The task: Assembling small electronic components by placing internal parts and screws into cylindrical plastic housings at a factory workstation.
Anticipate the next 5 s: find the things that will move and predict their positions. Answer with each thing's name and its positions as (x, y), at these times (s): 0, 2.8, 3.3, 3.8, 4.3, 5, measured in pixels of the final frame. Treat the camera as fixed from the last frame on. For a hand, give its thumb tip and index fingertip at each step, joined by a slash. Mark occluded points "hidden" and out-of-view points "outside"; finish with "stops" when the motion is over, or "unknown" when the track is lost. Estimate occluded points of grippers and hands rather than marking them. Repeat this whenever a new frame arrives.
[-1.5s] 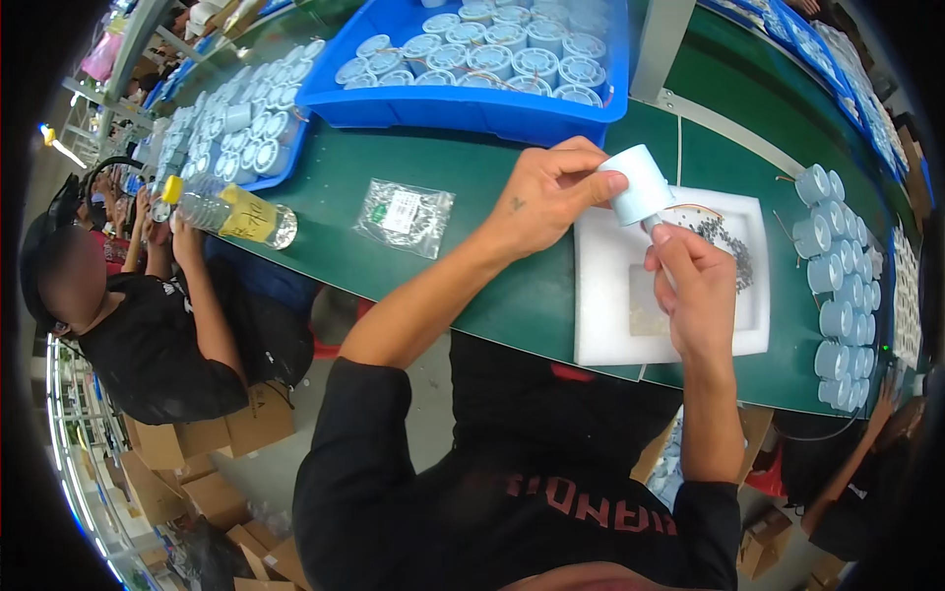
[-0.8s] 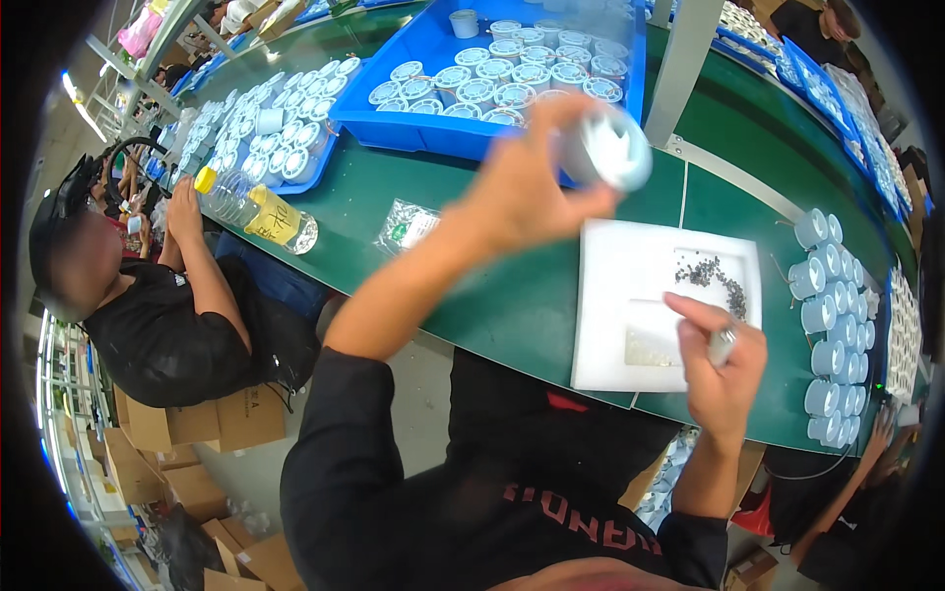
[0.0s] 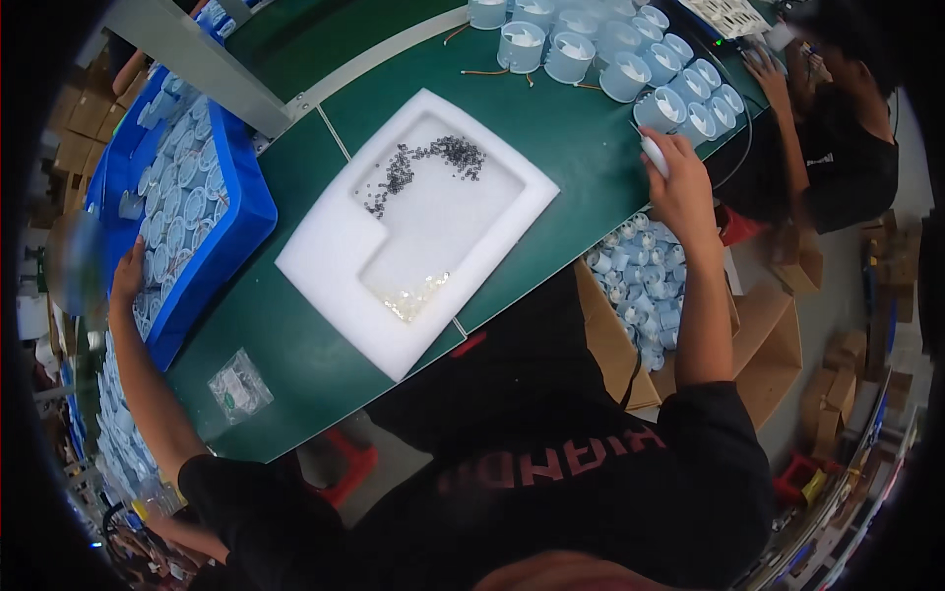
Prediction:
white pen-shaped tool with metal tip: (653, 154) (556, 354) (504, 143) (517, 136) (515, 130) (368, 238)
light blue cylindrical housing: (660, 111) hidden (284, 258) (287, 257) (268, 249) (258, 252)
left hand: (137, 240)/(136, 244) (215, 243)/(256, 190) (248, 233)/(262, 195) (216, 295)/(268, 217) (228, 254)/(253, 218) (257, 233)/(282, 211)
right hand: (654, 156)/(653, 126) (552, 361)/(548, 356) (476, 171)/(477, 156) (482, 148)/(491, 142) (486, 145)/(491, 142) (366, 246)/(356, 219)

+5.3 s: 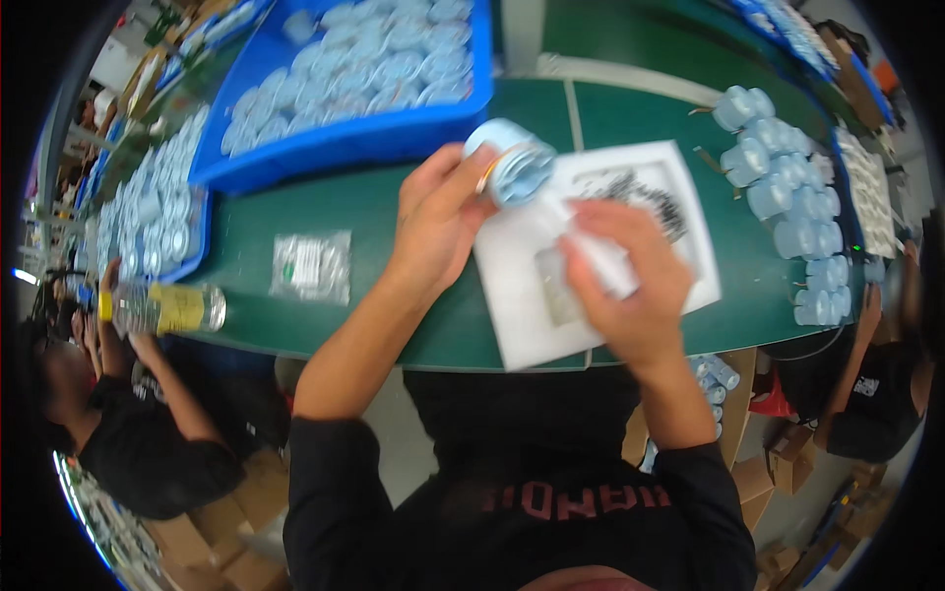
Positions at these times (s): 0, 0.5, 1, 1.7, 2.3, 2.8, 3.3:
white pen-shaped tool with metal tip: (588, 244) (564, 228) (558, 263) (742, 338) (727, 329) (814, 280) (748, 270)
light blue cylindrical housing: (511, 163) (501, 165) (515, 172) (236, 34) hidden hidden hidden
light blue cylindrical housing: (794, 236) (794, 236) (794, 236) (794, 236) (797, 250) (799, 263) (671, 231)
left hand: (482, 154)/(498, 158) (487, 177)/(482, 154) (508, 206)/(504, 128) (238, 33)/(219, 21) (286, 45)/(280, 53) (504, 196)/(545, 167) (669, 230)/(691, 191)
right hand: (574, 247)/(586, 220) (552, 214)/(553, 187) (569, 248)/(549, 177) (725, 308)/(720, 291) (712, 302)/(709, 288) (812, 263)/(805, 278) (747, 270)/(753, 224)

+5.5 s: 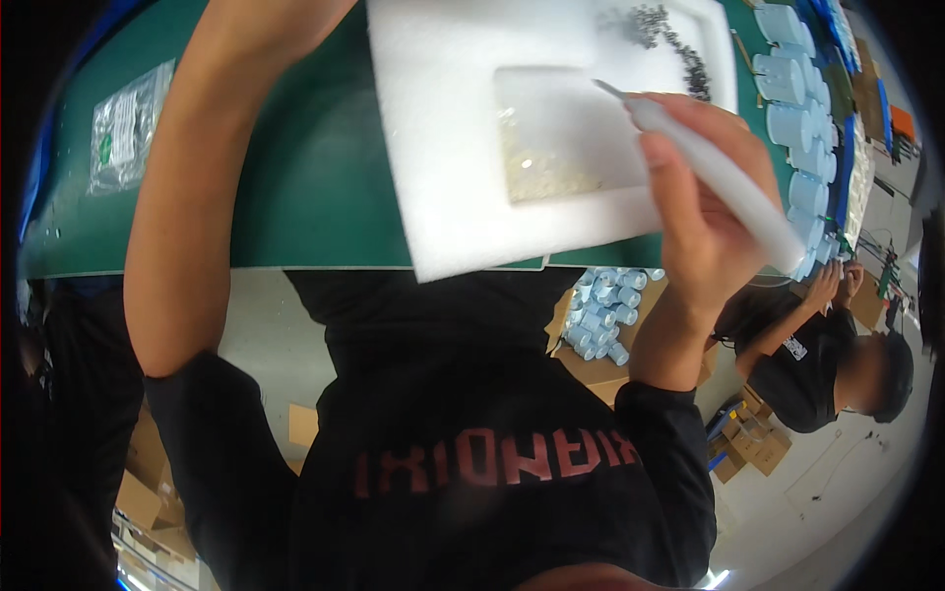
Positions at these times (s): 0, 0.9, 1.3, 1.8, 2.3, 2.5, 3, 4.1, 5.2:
white pen-shaped tool with metal tip: (709, 170) (772, 140) (775, 134) (713, 92) (728, 88) (802, 133) (756, 82) (677, 56) (768, 114)
light blue cylindrical housing: (780, 78) (780, 78) (780, 78) (780, 78) (780, 78) (780, 78) (780, 78) (780, 78) (778, 115)
right hand: (641, 137)/(663, 112) (725, 107)/(725, 110) (743, 110)/(732, 109) (672, 111)/(688, 82) (735, 99)/(773, 67) (778, 117)/(847, 127) (724, 70)/(804, 96) (674, 37)/outside (769, 128)/(787, 115)

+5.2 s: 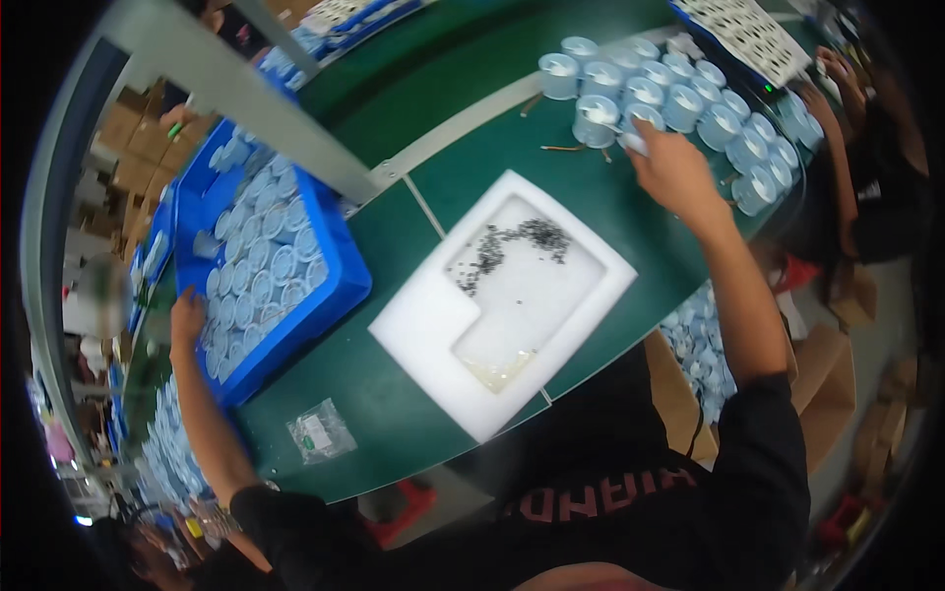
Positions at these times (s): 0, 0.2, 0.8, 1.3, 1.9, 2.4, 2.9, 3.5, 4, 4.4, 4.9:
white pen-shaped tool with metal tip: (632, 142) (670, 134) (635, 213) (648, 258) (618, 252) (595, 257) (581, 253) (565, 257) (547, 264) (503, 292) (483, 282)
light blue cylindrical housing: (642, 126) (654, 139) (490, 269) (421, 315) (410, 317) (416, 317) (416, 322) (417, 315) (415, 279) (419, 283) (416, 265)
left hand: (196, 293)/(194, 283) (214, 247)/(212, 224) (501, 267)/(504, 228) (430, 302)/(417, 266) (393, 317)/(398, 304) (396, 309)/(400, 299) (410, 288)/(416, 283) (415, 292)/(421, 284) (382, 293)/(390, 271) (380, 288)/(403, 272) (391, 282)/(398, 268)
right hand: (641, 150)/(640, 121) (657, 141)/(665, 134) (618, 208)/(606, 153) (622, 252)/(591, 234) (577, 264)/(592, 251) (555, 268)/(572, 258) (542, 267)/(558, 260) (530, 278)/(547, 269) (530, 267)/(531, 252) (497, 303)/(508, 277) (467, 292)/(468, 285)

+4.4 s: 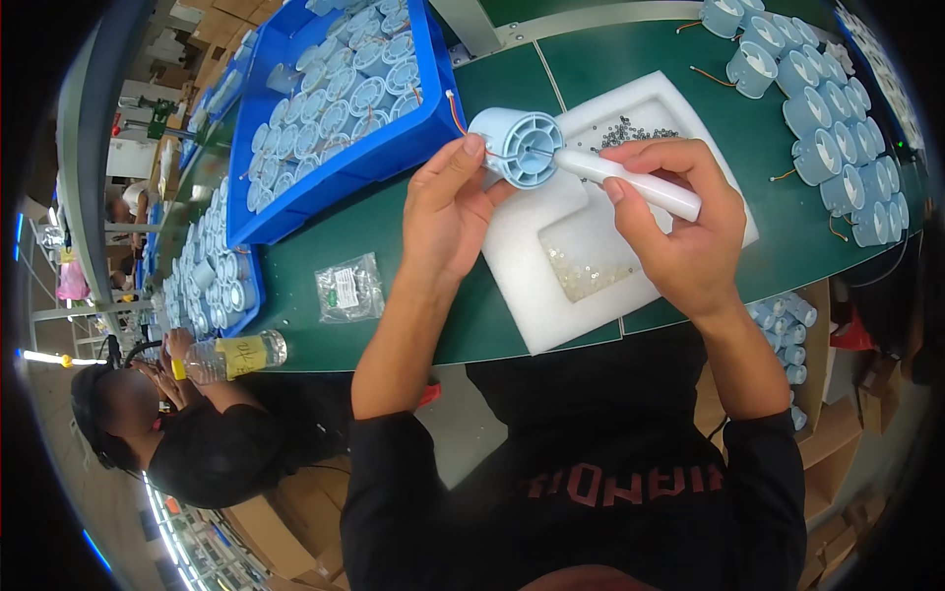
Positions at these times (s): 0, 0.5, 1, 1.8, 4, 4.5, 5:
white pen-shaped tool with metal tip: (623, 180) (594, 167) (614, 196) (876, 278) (670, 196) (646, 214) (649, 222)
light blue cylindrical housing: (515, 146) (521, 121) (488, 129) (278, 80) hidden hidden hidden
left hand: (468, 137)/(499, 131) (485, 131)/(497, 121) (509, 166)/(420, 76) (286, 74)/(267, 71) (356, 157)/(402, 105) unknown
right hand: (611, 191)/(635, 164) (574, 171)/(573, 165) (607, 175)/(539, 115) (854, 250)/(846, 227) (621, 214)/(633, 177) (621, 245)/(611, 221) (619, 252)/(612, 231)

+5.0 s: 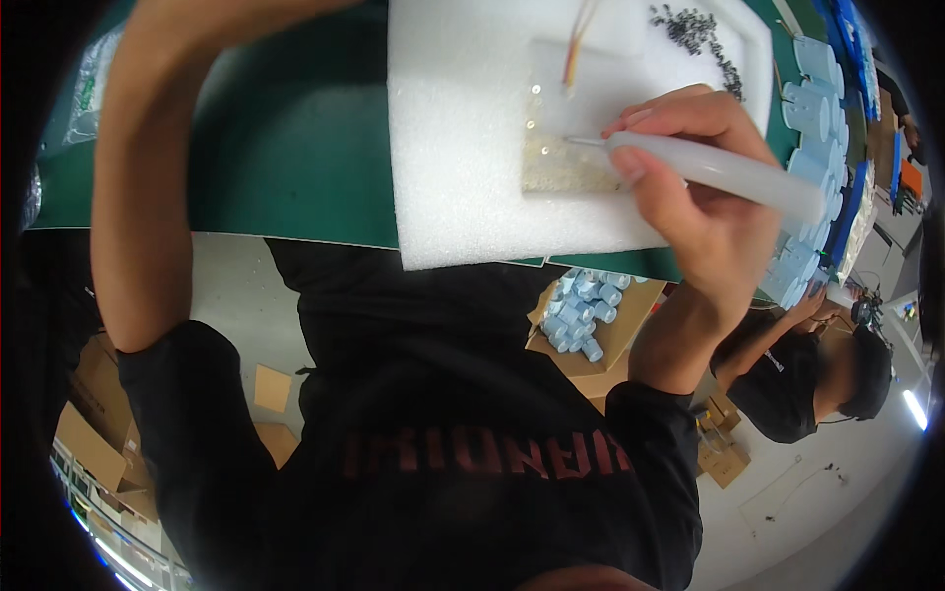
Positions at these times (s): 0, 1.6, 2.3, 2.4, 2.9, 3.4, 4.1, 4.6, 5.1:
white pen-shaped tool with metal tip: (706, 168) (808, 192) (781, 192) (783, 183) (769, 188) (741, 137) (694, 87) outside (824, 58)
right hand: (625, 161)/(641, 132) (782, 148)/(789, 138) (754, 161)/(751, 158) (759, 163)/(754, 158) (741, 166)/(795, 154) (706, 114)/(760, 97) (672, 102)/(744, 72) outside (799, 29)/outside

